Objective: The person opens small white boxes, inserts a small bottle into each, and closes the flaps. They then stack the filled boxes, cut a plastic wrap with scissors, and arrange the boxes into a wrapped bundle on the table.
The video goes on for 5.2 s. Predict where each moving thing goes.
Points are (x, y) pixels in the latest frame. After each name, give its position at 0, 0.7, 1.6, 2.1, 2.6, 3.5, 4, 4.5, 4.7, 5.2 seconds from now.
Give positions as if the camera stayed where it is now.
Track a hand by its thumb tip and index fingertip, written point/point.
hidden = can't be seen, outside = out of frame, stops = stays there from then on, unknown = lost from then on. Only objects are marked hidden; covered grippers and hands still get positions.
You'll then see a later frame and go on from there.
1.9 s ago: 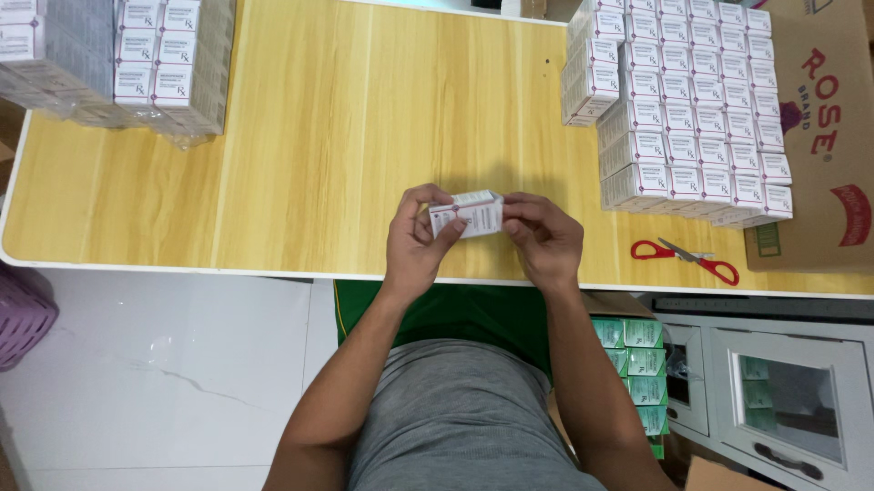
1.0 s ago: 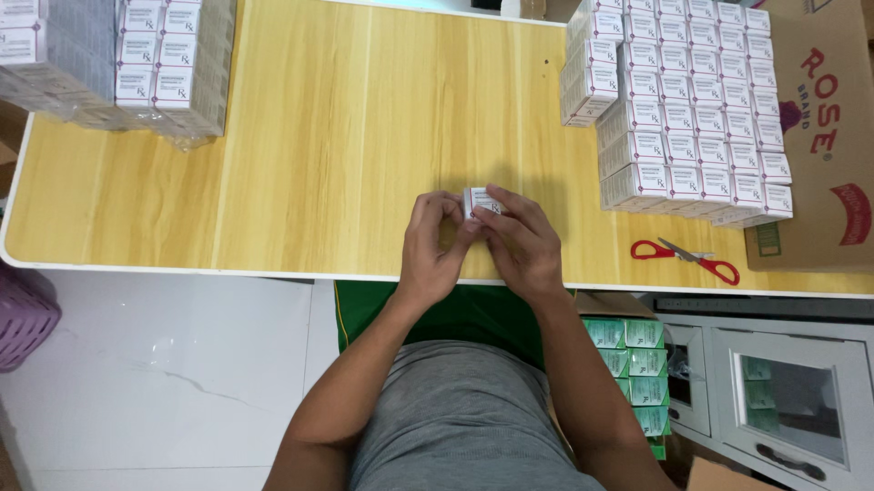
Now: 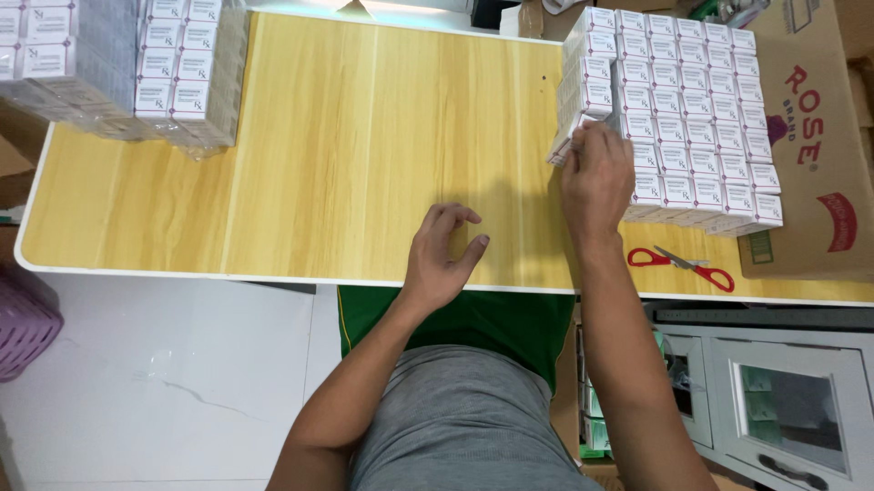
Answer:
small white medicine box: (572, 140) (607, 141) stops
wrapped bundle of white boxes: (188, 76) (188, 76) (188, 76) (188, 76) (188, 57) (348, 91) (426, 155) (469, 205) (475, 204) (477, 207)
red-handled scissors: (681, 263) (681, 263) (681, 263) (681, 263) (681, 263) (681, 263) (681, 263) (681, 263) (681, 263) (642, 267)
left hand: (482, 238)/(474, 218) (482, 239)/(475, 220) (484, 233)/(476, 209) (380, 184)/(371, 156) (255, 125)/(214, 78) (389, 117)/(313, 37) (466, 201)/(418, 123) (528, 299)/(488, 209) (506, 286)/(495, 224) (513, 299)/(469, 211)
right hand: (578, 147)/(580, 134) (508, 104)/(522, 71) (495, 118)/(507, 88) (410, 218)/(390, 173) (401, 221)/(383, 180) (421, 176)/(431, 107) (488, 128)/(491, 85) (533, 251)/(540, 214) (649, 274)/(657, 252) (644, 272)/(650, 267)

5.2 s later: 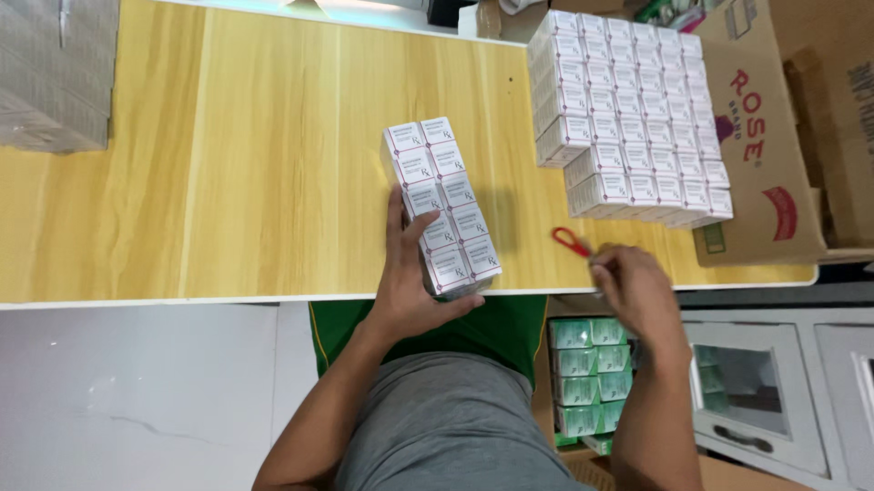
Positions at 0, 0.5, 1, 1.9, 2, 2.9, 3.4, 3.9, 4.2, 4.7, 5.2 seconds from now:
red-handled scissors: (598, 262) (471, 159) (441, 129) (463, 224) (471, 248) (441, 149) (493, 256) (438, 157) (472, 222) (435, 156) (539, 249)
left hand: (479, 298)/(433, 211) (483, 298)/(424, 209) (485, 294)/(428, 207) (484, 289)/(423, 208) (484, 289)/(422, 208) (486, 290)/(418, 201) (485, 292)/(413, 201) (485, 289)/(413, 197) (485, 291)/(415, 199) (487, 292)/(416, 199) (481, 279)/(416, 201)
right hand: (600, 266)/(605, 261) (479, 166)/(479, 136) (444, 140)/(439, 102) (477, 240)/(465, 202) (485, 267)/(472, 228) (451, 171)/(439, 125) (517, 282)/(503, 245) (453, 172)/(439, 143) (496, 235)/(477, 208) (456, 173)/(442, 144) (559, 265)/(551, 232)

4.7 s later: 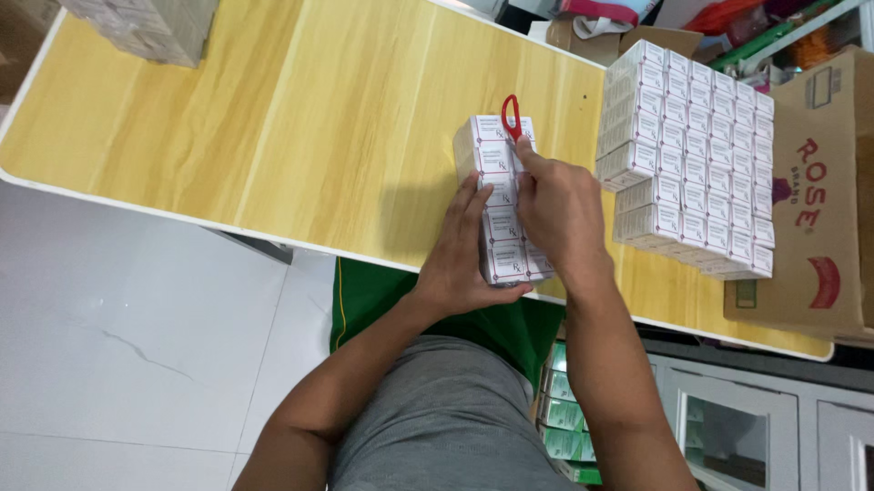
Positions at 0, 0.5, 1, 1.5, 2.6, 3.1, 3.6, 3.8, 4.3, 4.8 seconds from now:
wrapped bundle of white boxes: (505, 199) (504, 190) (514, 183) (508, 183) (508, 195) (513, 190) (500, 205) (508, 197) (521, 204) (512, 197)
red-handled scissors: (520, 147) (591, 259) (671, 287) (679, 291) stops
clear plastic wrap: hidden hidden hidden hidden hidden (495, 275) (493, 283) (505, 277) (510, 286) (500, 279)
left hand: (526, 291)/(485, 185) (523, 278)/(484, 188) (523, 266)/(506, 212) (502, 192)/(466, 146) (501, 171)/(481, 176) (463, 162)/(457, 176) (428, 181)/(422, 187) (437, 159)/(433, 168) (530, 164)/(488, 115) (522, 121)/(506, 113)
right hand: (528, 170)/(521, 139) (603, 280)/(600, 247) (678, 279)/(690, 277) (504, 181)/(546, 139) (529, 206)/(549, 165) (562, 194)/(551, 176) (573, 197)/(564, 192) (581, 189)/(577, 182) (537, 149)/(570, 125) (559, 132)/(558, 132)

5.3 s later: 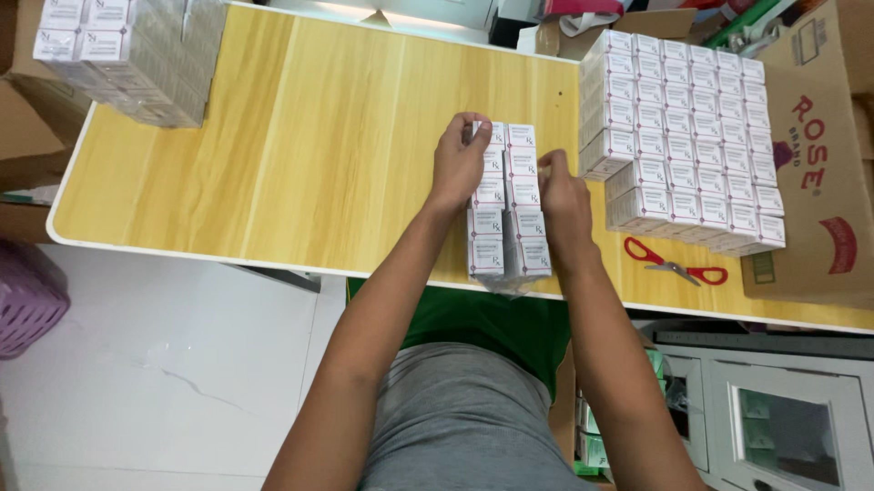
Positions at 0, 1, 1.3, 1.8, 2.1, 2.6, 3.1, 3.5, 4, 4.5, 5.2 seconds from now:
wrapped bundle of white boxes: (507, 200) (510, 209) (509, 207) (504, 218) (508, 210) (499, 208) (506, 210) (509, 211) (514, 211) (518, 206) (503, 197)
clear plastic wrap: (508, 284) (510, 287) (508, 286) (508, 297) (511, 292) (498, 217) (506, 219) (504, 221) (500, 221) (512, 214) (501, 206)
left hand: (486, 124)/(486, 126) (495, 112)/(486, 125) (492, 123)/(475, 122) (510, 177)/(505, 143) (471, 176)/(464, 138) (495, 277)/(475, 244) (460, 264)/(464, 275) (451, 270)/(453, 255) (448, 262)/(457, 258) (470, 226)/(478, 197) (472, 227)/(473, 207)
right hand: (540, 175)/(543, 172) (518, 124)/(514, 126) (537, 106)/(529, 117) (500, 219)/(523, 171) (525, 204)/(534, 165) (541, 254)/(547, 254) (555, 259)/(549, 262) (535, 274)/(536, 269) (564, 254)/(550, 232) (478, 204)/(520, 150) (470, 192)/(481, 132)

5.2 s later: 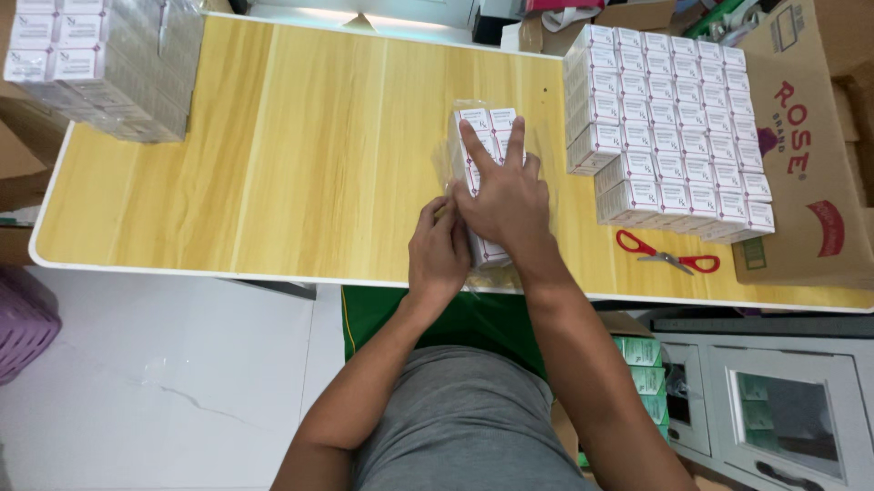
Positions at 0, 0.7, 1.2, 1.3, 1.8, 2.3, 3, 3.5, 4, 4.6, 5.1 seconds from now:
wrapped bundle of white boxes: (489, 187) (491, 183) (495, 166) (498, 167) (481, 160) (471, 159) (437, 163) hidden hidden hidden hidden
clear plastic wrap: (488, 196) (488, 195) (462, 196) (460, 196) (425, 172) (438, 180) (437, 180) (446, 169) (441, 169) (442, 167) (454, 188)
pair of small white boxes: hidden hidden hidden hidden hidden hidden (443, 135) (519, 128) (534, 118) stops
group of four small white boxes: hidden hidden hidden hidden hidden hidden hidden (453, 204) (445, 197) (446, 197) (548, 167)
left hand: (459, 219)/(459, 198) (459, 220)/(455, 189) (443, 216)/(434, 170) (439, 217)/(431, 170) (406, 192)/(390, 142) (442, 165)/(406, 131) (468, 230)/(400, 162) (472, 242)/(397, 161) (453, 240)/(404, 167) (449, 236)/(403, 167) (460, 237)/(407, 166)
right hand: (456, 184)/(463, 121) (449, 184)/(467, 115) (475, 163)/(480, 97) (484, 160)/(493, 92) (500, 149)/(497, 102) (478, 147)/(513, 113) (423, 143)/(449, 111) (502, 122)/(531, 97) (414, 221)/(429, 163) (425, 216)/(429, 167) (543, 175)/(568, 125)

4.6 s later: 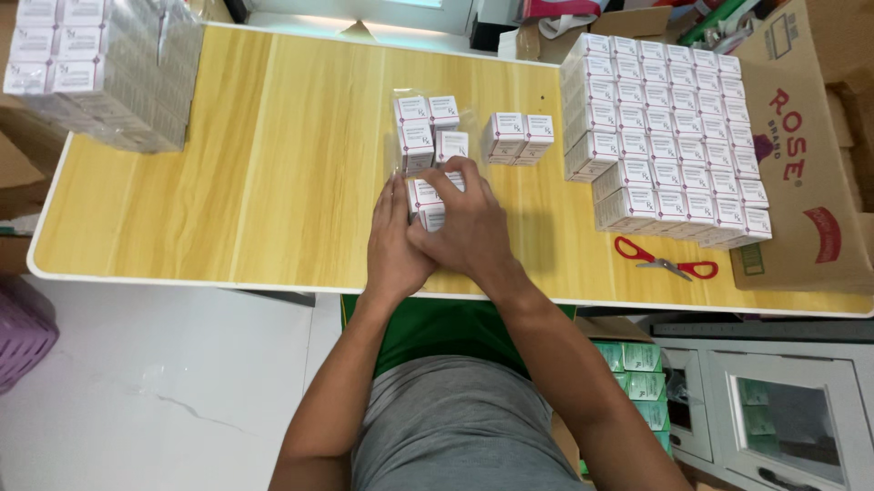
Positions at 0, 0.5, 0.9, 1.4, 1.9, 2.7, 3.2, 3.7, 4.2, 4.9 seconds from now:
clear plastic wrap: (434, 175) (447, 194) (447, 195) (439, 213) (444, 213) (448, 190) (435, 184) (428, 183) (427, 172) (389, 89)
group of four small white boxes: (438, 203) (537, 173) (529, 174) (535, 165) stops
pair of small white boxes: (447, 128) (447, 128) (447, 128) hidden hidden (457, 147) (546, 244) (536, 208) stops
pair of small white boxes: (414, 130) (414, 130) (414, 130) (414, 130) (421, 146) (425, 134) (432, 169) (432, 169) (424, 142) (498, 255)
left hand: (443, 242)/(395, 175) (454, 243)/(400, 173) (456, 241)/(399, 173) (455, 250)/(401, 179) (459, 250)/(399, 180) (463, 244)/(401, 192) (452, 242)/(388, 195) (452, 245)/(387, 195) (454, 242)/(395, 191) (423, 157)/(393, 135)
right hand: (418, 222)/(421, 174) (532, 181)/(555, 132) (502, 146)/(518, 123) (430, 173)/(397, 119) (419, 184)/(410, 128) (420, 175)/(411, 111) (532, 268)/(550, 210) (487, 206)/(525, 164) (412, 171)/(416, 126) (494, 273)/(508, 215)

